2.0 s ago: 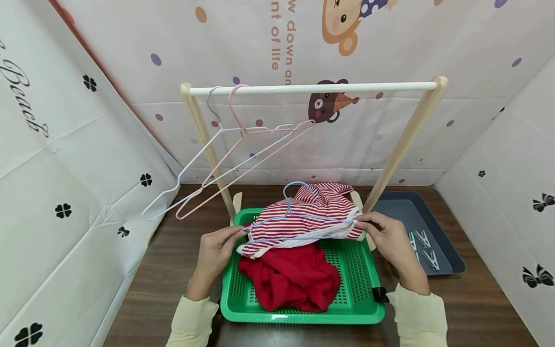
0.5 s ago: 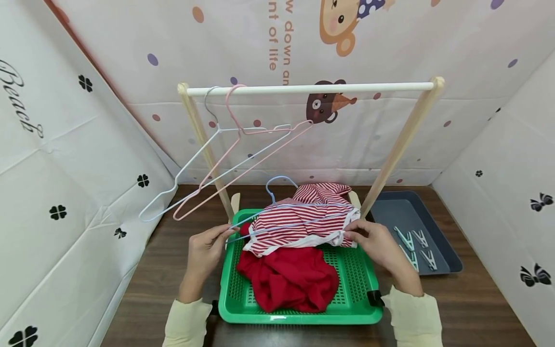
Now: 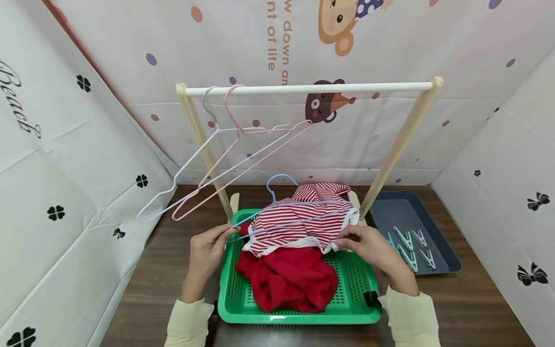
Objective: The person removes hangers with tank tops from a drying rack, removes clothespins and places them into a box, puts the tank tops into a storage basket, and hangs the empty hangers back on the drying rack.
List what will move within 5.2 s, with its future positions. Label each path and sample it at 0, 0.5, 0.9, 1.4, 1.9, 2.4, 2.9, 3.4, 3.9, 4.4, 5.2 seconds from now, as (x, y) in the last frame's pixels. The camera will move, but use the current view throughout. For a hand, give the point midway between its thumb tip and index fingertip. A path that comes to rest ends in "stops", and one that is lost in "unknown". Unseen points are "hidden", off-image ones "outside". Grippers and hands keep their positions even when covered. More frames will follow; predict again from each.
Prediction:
blue wire hanger: (280, 212) (265, 201) (256, 194) (256, 195) (259, 196) stops
left hand: (235, 231) (227, 230) (222, 228) (225, 228) (224, 229) (224, 230) (222, 231) (223, 231) stops
right hand: (340, 245) (334, 245) (334, 244) (325, 226) (314, 209) (311, 210) (321, 190) (333, 195) (312, 248) (314, 227) (317, 206)

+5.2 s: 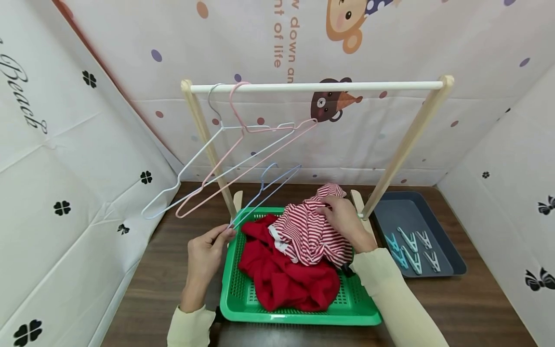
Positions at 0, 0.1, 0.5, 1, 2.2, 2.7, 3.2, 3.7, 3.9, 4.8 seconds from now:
red and white striped tank top: (311, 227) (311, 226) (312, 218) (311, 228) (311, 239) (312, 238) (312, 245) (315, 245) stops
right hand: (321, 206) (323, 202) (333, 191) (331, 217) (319, 212) (326, 214) (330, 247) (335, 230) (352, 214) (362, 238)

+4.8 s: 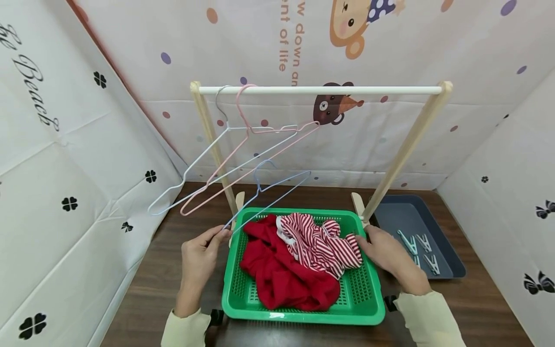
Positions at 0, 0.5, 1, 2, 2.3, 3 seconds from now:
blue wire hanger: (265, 198) (266, 196) (266, 188) (268, 151) (271, 142) hidden
left hand: (226, 231) (225, 230) (222, 224) (222, 184) (224, 174) unknown

